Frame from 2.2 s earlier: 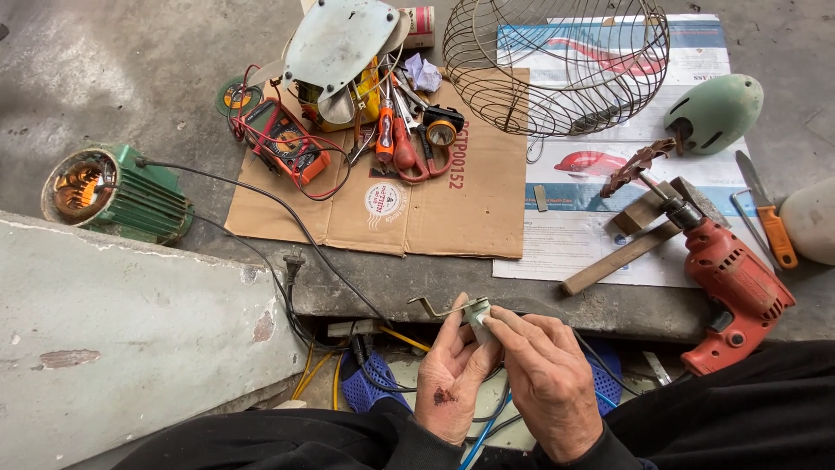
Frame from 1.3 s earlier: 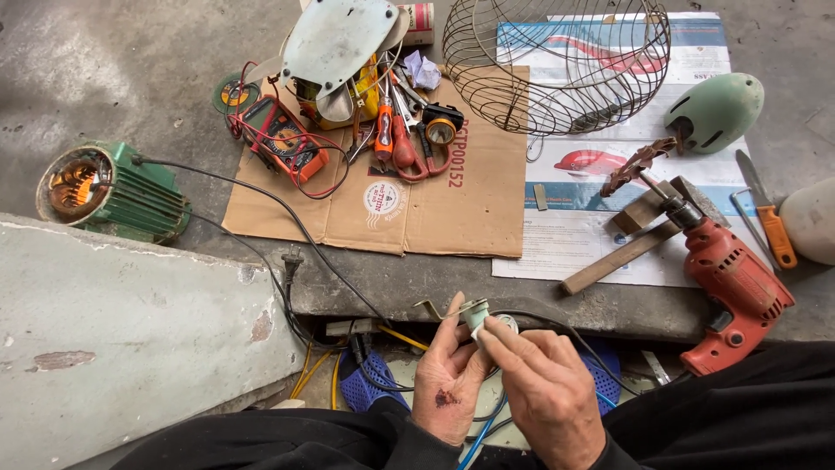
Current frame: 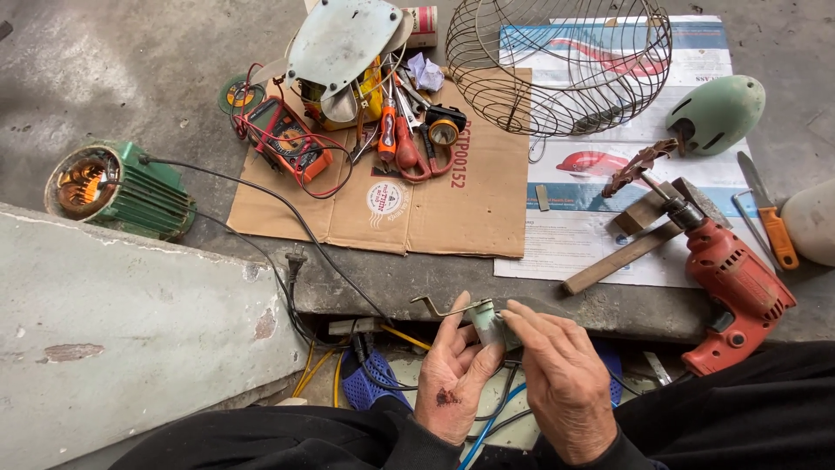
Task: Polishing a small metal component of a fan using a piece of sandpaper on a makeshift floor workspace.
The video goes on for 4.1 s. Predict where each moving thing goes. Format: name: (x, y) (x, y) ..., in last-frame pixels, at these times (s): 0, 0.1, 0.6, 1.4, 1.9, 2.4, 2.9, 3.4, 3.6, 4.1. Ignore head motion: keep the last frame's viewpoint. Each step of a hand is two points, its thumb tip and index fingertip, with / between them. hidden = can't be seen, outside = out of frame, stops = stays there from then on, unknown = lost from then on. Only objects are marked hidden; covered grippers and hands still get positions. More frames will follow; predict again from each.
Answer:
small folded piece of sandpaper: (500, 317) hidden hidden hidden hidden hidden (516, 310) (484, 333) (494, 332) (519, 330)
right hand: (521, 347)/(504, 316) (509, 355)/(490, 326) (511, 351)/(495, 325) (507, 357)/(491, 333) (510, 355)/(494, 327) (513, 352)/(498, 324) (536, 349)/(522, 314) (504, 364)/(488, 342) (505, 356)/(490, 335) (534, 330)/(525, 302)

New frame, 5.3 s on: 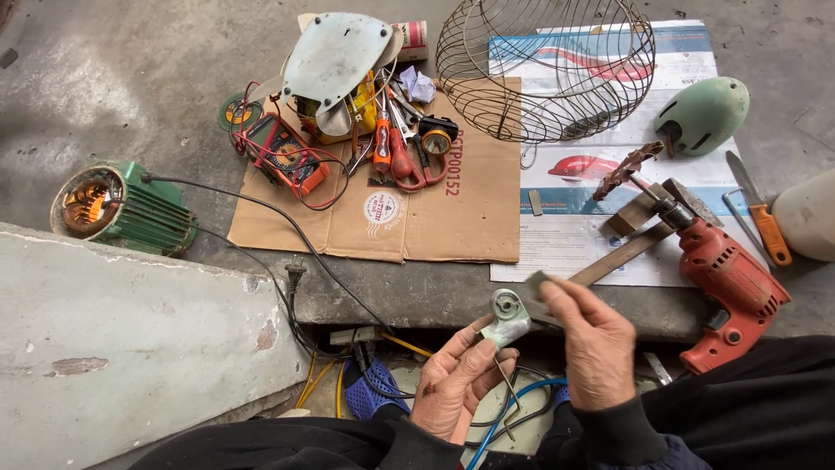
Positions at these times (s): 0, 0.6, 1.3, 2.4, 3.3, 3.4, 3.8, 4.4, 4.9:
pale green metal fan joint with bent link arm: (508, 320) (495, 313) (488, 310) stops
small folded piece of sandpaper: (536, 283) (512, 317) (516, 306) (524, 324) (498, 328) (500, 325) hidden hidden hidden
left hand: (487, 347)/(491, 318) (488, 346)/(481, 314) (479, 340)/(474, 311) (475, 337)/(474, 313) (479, 344)/(479, 315) (481, 346)/(478, 316) (482, 346)/(477, 316) stops
right hand: (549, 299)/(543, 281) (519, 326)/(516, 324) (524, 330)/(516, 303) (531, 320)/(521, 309) (498, 337)/(497, 337) stops

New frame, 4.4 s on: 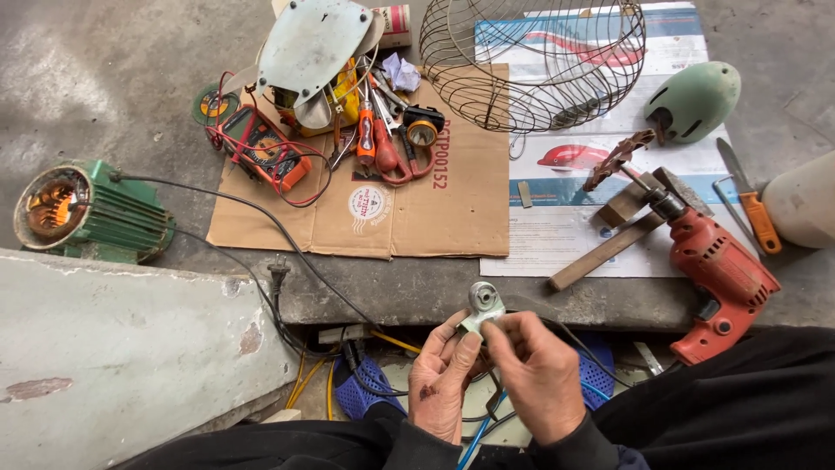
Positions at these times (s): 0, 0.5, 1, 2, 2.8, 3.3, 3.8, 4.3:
right hand: (492, 333)/(497, 333) (491, 334)/(497, 334) (490, 334)/(491, 333) (485, 336)/(490, 340) (487, 335)/(491, 338) (505, 322)/(508, 325) (487, 335)/(492, 341) (495, 330)/(497, 336)

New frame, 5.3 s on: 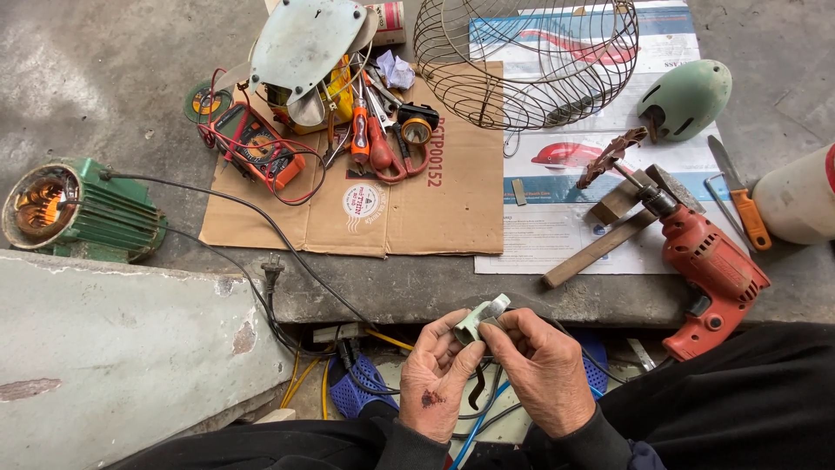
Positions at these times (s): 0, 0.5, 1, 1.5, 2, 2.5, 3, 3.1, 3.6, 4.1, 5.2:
left hand: (479, 354)/(465, 317) (482, 355)/(467, 317) (461, 332)/(457, 305) (476, 342)/(462, 296) (478, 341)/(465, 297) (484, 344)/(466, 298) (479, 339)/(466, 297) (479, 340)/(466, 298) (475, 339)/(469, 298) (473, 334)/(472, 301) (474, 332)/(475, 309)
right hand: (487, 337)/(490, 341) (491, 333)/(496, 338) (504, 327)/(502, 332) (500, 336)/(498, 326) (499, 334)/(496, 329) (505, 327)/(497, 329) (501, 329)/(495, 329) (502, 328)/(495, 330) (507, 325)/(500, 328) (503, 332)/(496, 328) (497, 339)/(491, 334)

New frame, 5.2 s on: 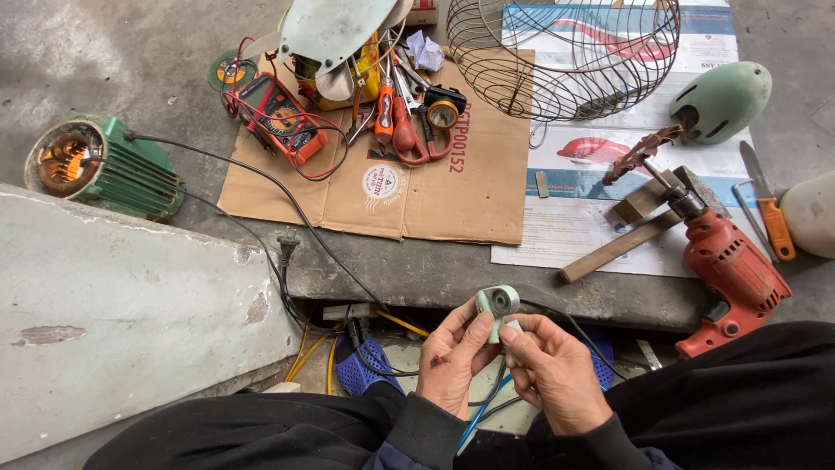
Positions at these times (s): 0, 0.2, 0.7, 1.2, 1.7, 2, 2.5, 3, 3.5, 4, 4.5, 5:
pale green metal fan joint with bent link arm: (496, 307) (495, 307) (483, 303) (486, 303) (495, 306) (495, 306) (482, 304) (474, 303) stops
small folded piece of sandpaper: (510, 328) (506, 321) (519, 318) (506, 318) hidden hidden hidden (478, 332) (482, 327) (484, 325) (482, 322) (477, 332)
left hand: (488, 321)/(488, 299) (487, 320)/(487, 300) (471, 310)/(481, 295) (479, 317)/(480, 289) (484, 316)/(484, 291) (484, 317)/(483, 292) (466, 307)/(472, 291) (459, 308)/(466, 292) stops
right hand: (510, 329)/(503, 325) (508, 327)/(503, 327) (523, 322)/(513, 319) (507, 324)/(511, 339) (501, 325)/(504, 334) (503, 324)/(504, 336) (494, 344)/(494, 322) (486, 357)/(478, 326) (491, 357)/(486, 326) (490, 361)/(482, 331) stops

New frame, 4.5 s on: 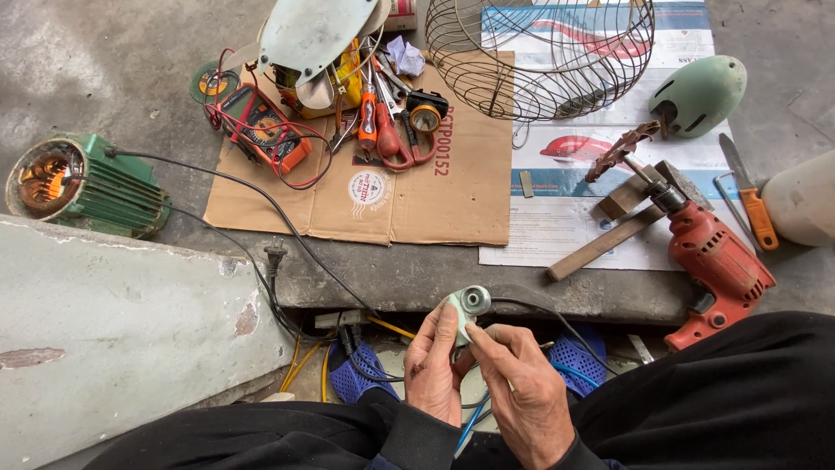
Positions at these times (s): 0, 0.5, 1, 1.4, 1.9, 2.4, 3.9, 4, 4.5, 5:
small folded piece of sandpaper: (470, 328) (465, 337) (463, 338) (463, 332) (461, 331) (463, 328) (467, 344) (490, 331) (466, 345) (458, 339)
right hand: (476, 364)/(466, 335) (475, 363)/(465, 335) (473, 362)/(463, 333) (472, 361)/(462, 331) (471, 360)/(463, 329) (471, 358)/(463, 327) (485, 364)/(477, 334) (498, 356)/(494, 328) (483, 368)/(474, 341) (468, 361)/(461, 329)

